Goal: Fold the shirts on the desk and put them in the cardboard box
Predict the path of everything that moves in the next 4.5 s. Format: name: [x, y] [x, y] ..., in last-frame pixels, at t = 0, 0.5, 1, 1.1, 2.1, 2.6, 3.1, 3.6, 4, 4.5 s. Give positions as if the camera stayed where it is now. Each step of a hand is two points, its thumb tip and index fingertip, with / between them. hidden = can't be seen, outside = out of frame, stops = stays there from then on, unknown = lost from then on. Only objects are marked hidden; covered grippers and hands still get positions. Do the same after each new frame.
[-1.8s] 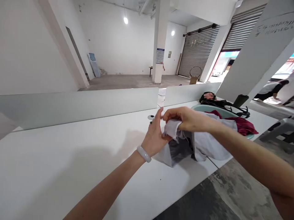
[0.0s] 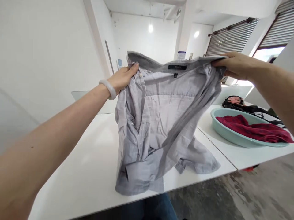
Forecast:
light gray button-up shirt: [163, 125] [161, 132] [159, 137] [158, 140] hidden hidden [151, 128] [166, 116] [175, 76] [172, 78]
left hand: [141, 65]/[141, 77] [137, 69]/[139, 76] [124, 74]/[137, 87] [128, 72]/[137, 86] unknown

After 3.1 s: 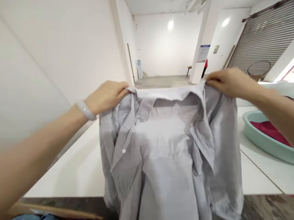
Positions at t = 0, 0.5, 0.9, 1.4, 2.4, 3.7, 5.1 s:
light gray button-up shirt: [168, 162] [175, 154] [172, 135] [170, 136] [173, 142] [169, 144] [170, 143]
left hand: [131, 90]/[128, 97] [151, 96]/[147, 102] [156, 84]/[153, 86] [154, 107]/[156, 104] [178, 203]/[188, 181] [136, 161]/[138, 152] [125, 140]/[128, 141]
right hand: [207, 82]/[205, 85] [213, 95]/[210, 99] [194, 81]/[194, 82] [199, 119]/[195, 118] [222, 178]/[218, 171] [175, 139]/[172, 142] [157, 129]/[154, 132]

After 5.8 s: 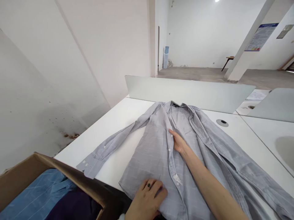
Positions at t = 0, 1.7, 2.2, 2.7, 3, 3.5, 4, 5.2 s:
light gray button-up shirt: [177, 153] [180, 143] [178, 142] [173, 144] [176, 150] [172, 155] [173, 150] [179, 140]
right hand: [168, 131]/[165, 129] [179, 100]/[179, 101] [175, 104]/[177, 104] [187, 143]/[183, 141] [209, 190]/[205, 171] [203, 194]/[197, 175] [178, 151]/[175, 153] [177, 171]/[182, 171]

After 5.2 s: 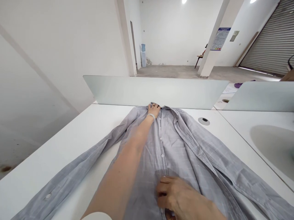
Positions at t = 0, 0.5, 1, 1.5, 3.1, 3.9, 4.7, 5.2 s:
light gray button-up shirt: [162, 156] [162, 165] [163, 188] [165, 178] [162, 157] [164, 161] [163, 189] [163, 189]
left hand: [158, 109]/[160, 110] [157, 123]/[159, 118] [127, 172]/[131, 158] [124, 182]/[130, 166] [163, 105]/[164, 105] [160, 121]/[163, 117] outside outside
right hand: [162, 217]/[169, 213] outside outside outside unknown

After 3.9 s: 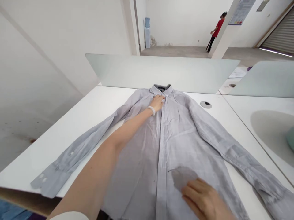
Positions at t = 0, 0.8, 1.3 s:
light gray button-up shirt: [163, 137] [160, 151] [160, 151]
left hand: [162, 103]/[165, 99] [171, 219]/[178, 217] outside

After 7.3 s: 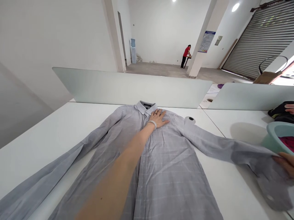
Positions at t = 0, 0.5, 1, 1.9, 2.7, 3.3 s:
light gray button-up shirt: hidden [146, 159] [136, 168] [144, 159] [145, 154] [144, 152]

